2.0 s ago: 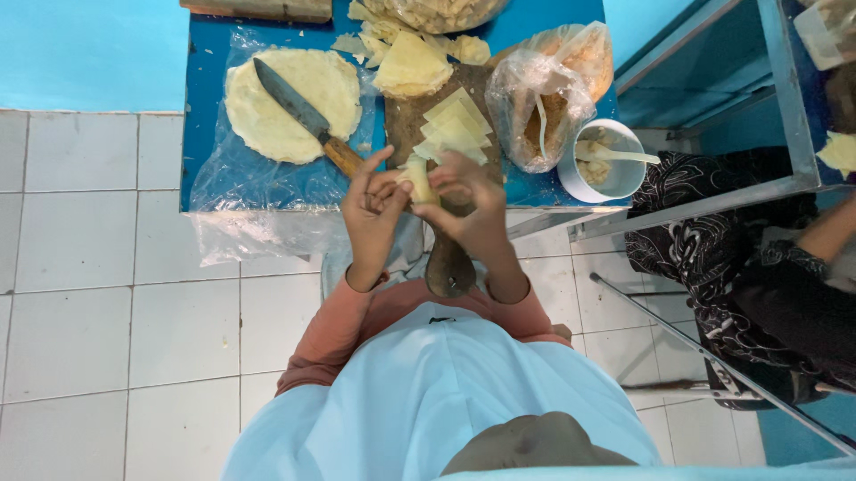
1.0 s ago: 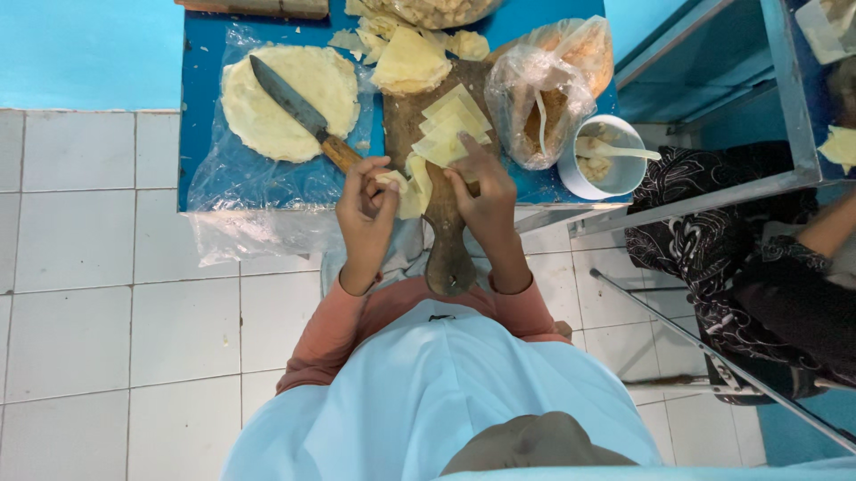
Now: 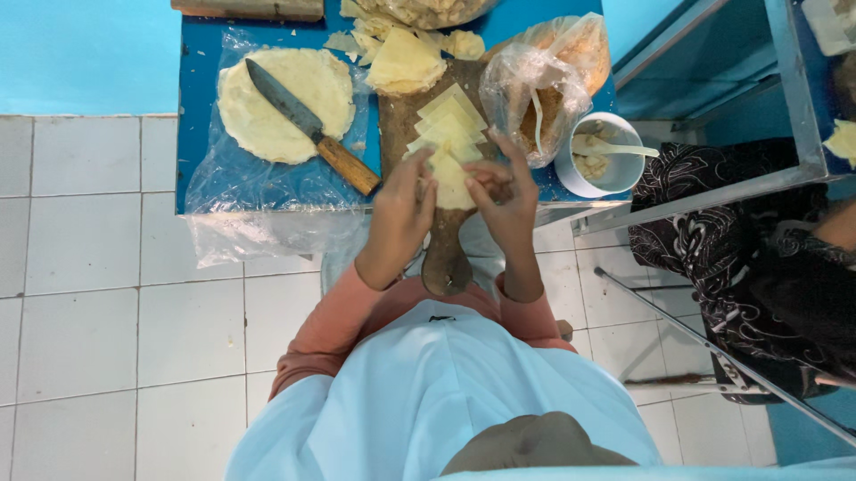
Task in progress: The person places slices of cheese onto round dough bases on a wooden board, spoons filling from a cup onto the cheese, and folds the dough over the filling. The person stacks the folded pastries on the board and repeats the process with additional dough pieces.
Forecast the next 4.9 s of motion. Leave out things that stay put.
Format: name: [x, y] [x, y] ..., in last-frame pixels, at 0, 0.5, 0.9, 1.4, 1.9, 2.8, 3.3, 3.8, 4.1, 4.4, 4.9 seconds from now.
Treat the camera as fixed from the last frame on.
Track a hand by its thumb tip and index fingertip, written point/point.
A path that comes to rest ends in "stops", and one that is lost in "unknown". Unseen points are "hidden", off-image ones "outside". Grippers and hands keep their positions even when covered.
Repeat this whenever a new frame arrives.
light blue plastic cup with spoon: [601, 155] [601, 155] [601, 155] [601, 155] [601, 155] [601, 155] [601, 155] [596, 154] [592, 153] [594, 154] [483, 198]
small stack of pale yellow pastry sheets: [449, 184] [437, 185] [429, 189] [438, 223] [455, 237] [441, 195] [447, 198] [447, 198] [447, 198] [447, 198] hidden
left hand: [432, 184]/[427, 153] [427, 199]/[408, 164] [406, 188]/[404, 178] [430, 209]/[435, 189] [448, 221]/[461, 213] [426, 195]/[427, 168] [424, 193]/[410, 167] [445, 203]/[439, 177] [457, 213]/[453, 185] [454, 212]/[451, 186] [459, 221]/[446, 172]
right hand: [467, 183]/[495, 138] [463, 178]/[489, 141] [455, 192]/[478, 147] [444, 216]/[458, 164] [467, 225]/[484, 201] [456, 190]/[481, 154] [536, 180]/[626, 169] [561, 168]/[674, 156] [543, 176]/[666, 158] [554, 163]/[680, 178] [448, 248]/[555, 179]

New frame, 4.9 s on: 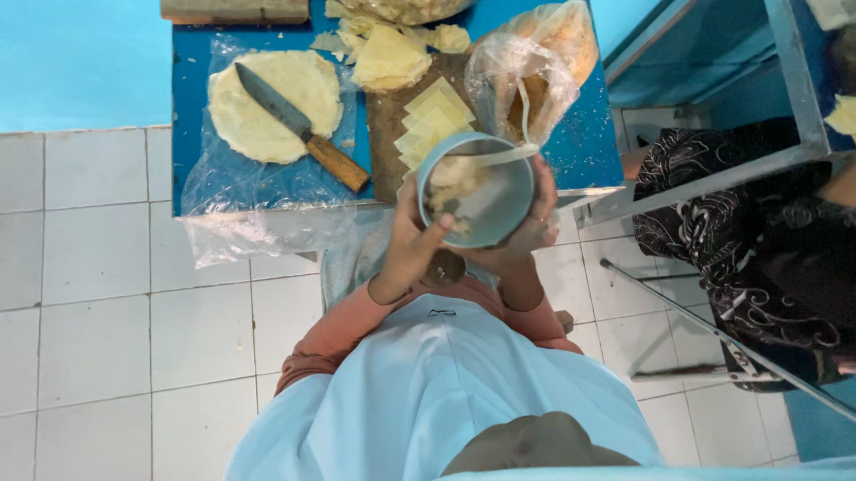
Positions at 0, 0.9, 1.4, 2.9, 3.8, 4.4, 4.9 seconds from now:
light blue plastic cup with spoon: [475, 190] [420, 180] [421, 175] [425, 184] [405, 157] [414, 164] [424, 179]
left hand: [454, 215]/[441, 168] [412, 243]/[369, 164] [416, 242]/[372, 161] [421, 251]/[374, 171] [406, 211]/[359, 161] [429, 223]/[362, 166] [431, 246]/[366, 179]
right hand: [445, 242]/[547, 168] [453, 241]/[419, 196] [448, 251]/[418, 203] [458, 250]/[423, 208] [443, 252]/[427, 194] [444, 233]/[443, 174] [482, 223]/[432, 197]

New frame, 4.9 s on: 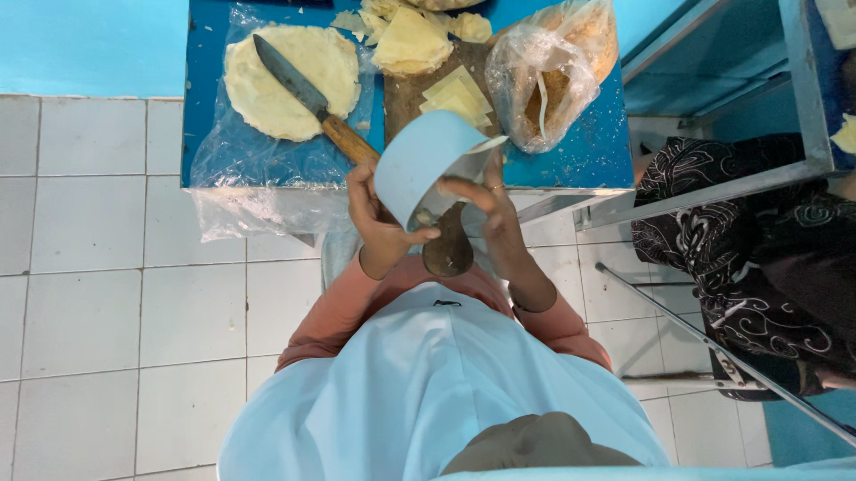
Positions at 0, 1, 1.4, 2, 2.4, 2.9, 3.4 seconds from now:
light blue plastic cup with spoon: [432, 168] [418, 153] [419, 158] [419, 157] [425, 159] [439, 154] [590, 155]
left hand: [435, 236]/[374, 165] [420, 209]/[365, 151] [433, 222]/[367, 161] [429, 220]/[368, 157] [439, 219]/[376, 159] [424, 200]/[394, 147] [454, 197]/[450, 158]
right hand: [489, 216]/[440, 187] [438, 248]/[444, 188] [459, 224]/[453, 174] [447, 234]/[447, 176] [459, 226]/[459, 177] [439, 238]/[475, 181] [553, 177]/[668, 158]

